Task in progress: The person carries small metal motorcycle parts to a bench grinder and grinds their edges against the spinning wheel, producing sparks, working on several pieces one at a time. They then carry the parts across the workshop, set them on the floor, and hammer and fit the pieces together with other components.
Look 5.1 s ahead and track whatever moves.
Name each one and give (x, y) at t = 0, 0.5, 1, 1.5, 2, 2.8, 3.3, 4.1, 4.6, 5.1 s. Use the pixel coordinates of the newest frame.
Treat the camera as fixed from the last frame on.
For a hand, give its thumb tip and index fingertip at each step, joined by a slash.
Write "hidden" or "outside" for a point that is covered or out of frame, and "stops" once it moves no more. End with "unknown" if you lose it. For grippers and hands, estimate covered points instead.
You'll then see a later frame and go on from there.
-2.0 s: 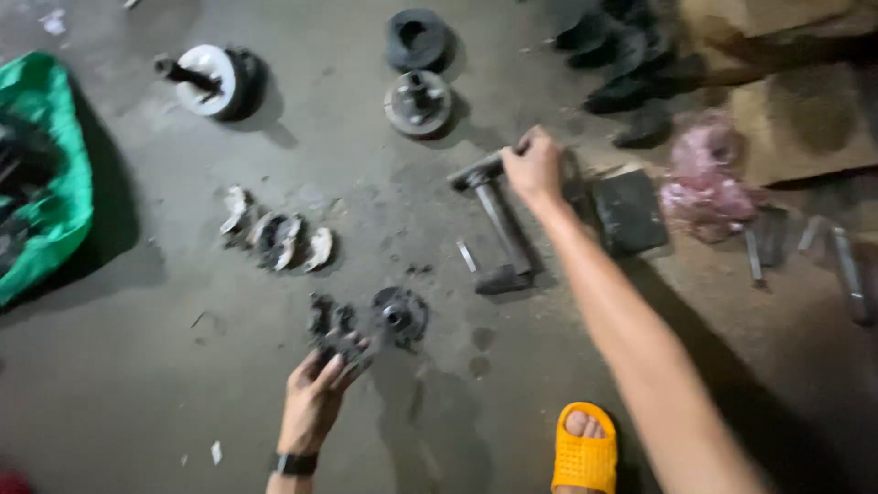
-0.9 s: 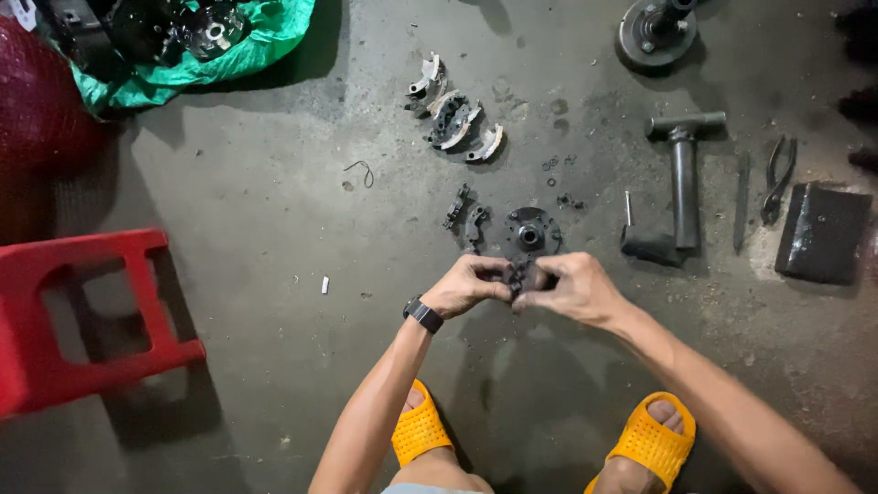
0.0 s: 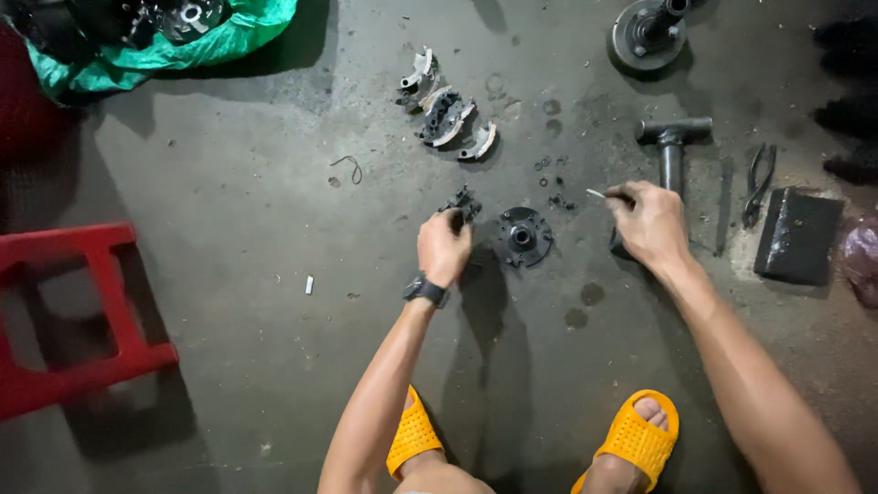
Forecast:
dark curved clutch shoe: (467, 255) (473, 256) (473, 256) (473, 256) (473, 256) (473, 256) (473, 256) (473, 256) (494, 279) (553, 255)
dark curved clutch shoe: (464, 215) (471, 228) (513, 267) (414, 235) (417, 239) (420, 247) (420, 247) (395, 237) (433, 238) (484, 239)
dark curved clutch shoe: (457, 200) (457, 200) (457, 200) (457, 200) (459, 198) (502, 225) (524, 253) (423, 239) (439, 250) (512, 238)
thin metal rod: (617, 200) (551, 239) (585, 210) (611, 188) (630, 226) (547, 231) hidden hidden (634, 210) (634, 210)
left hand: (466, 226)/(459, 218) (468, 232)/(475, 226) (497, 279)/(504, 256) (426, 240)/(419, 227) (463, 204)/(462, 200) (491, 227)/(492, 215) (505, 263)/(510, 239) (416, 254)/(412, 237) (427, 261)/(426, 247) (497, 248)/(495, 235)
right hand: (612, 201)/(609, 191) (510, 242)/(509, 231) (510, 297)/(526, 286) (600, 191)/(608, 183) (610, 223)/(610, 211) (527, 236)/(529, 226) (533, 281)/(547, 271) (527, 227)/(527, 218) (507, 283)/(502, 266) (557, 250)/(553, 240)

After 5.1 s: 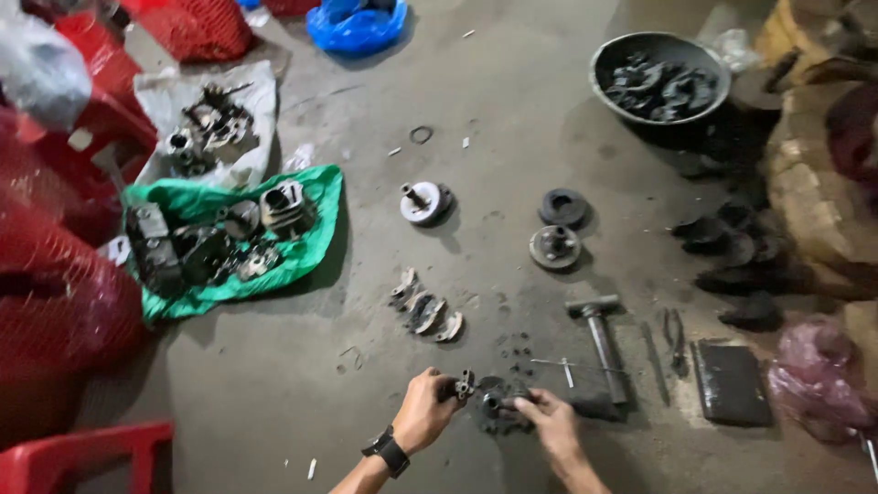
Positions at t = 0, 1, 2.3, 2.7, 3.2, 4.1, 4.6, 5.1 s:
dark curved clutch shoe: (513, 405) (643, 379) hidden hidden hidden hidden hidden hidden
dark curved clutch shoe: (464, 387) (633, 373) hidden hidden hidden hidden hidden hidden
silver-edged clutch shoe: (431, 317) (431, 317) (431, 317) (431, 317) (431, 317) (429, 301) (512, 392) (517, 398)
left hand: (458, 399)/(457, 389) (583, 370)/(579, 353) (497, 374)/(493, 359) (450, 389)/(430, 396) (442, 347)/(441, 329) (436, 321)/(431, 313) (503, 416)/(489, 389) (483, 419)/(478, 412)
right hand: (522, 403)/(520, 395) (660, 366)/(653, 363) (521, 398)/(514, 392) (526, 432)/(523, 424) (523, 453)/(522, 447) (529, 450)/(528, 441) (538, 392)/(525, 386) (520, 413)/(518, 381)

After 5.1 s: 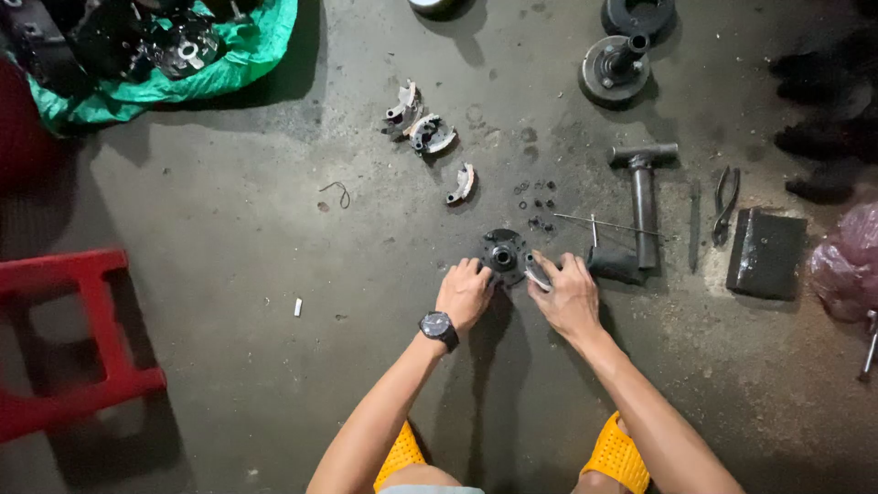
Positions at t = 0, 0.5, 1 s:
silver-edged clutch shoe: (536, 273) (523, 281) (507, 292)
left hand: (487, 286)/(482, 279) (500, 263)/(497, 246) (486, 263)/(493, 249)
right hand: (531, 284)/(535, 252) (526, 295)/(533, 265) (522, 307)/(518, 281)

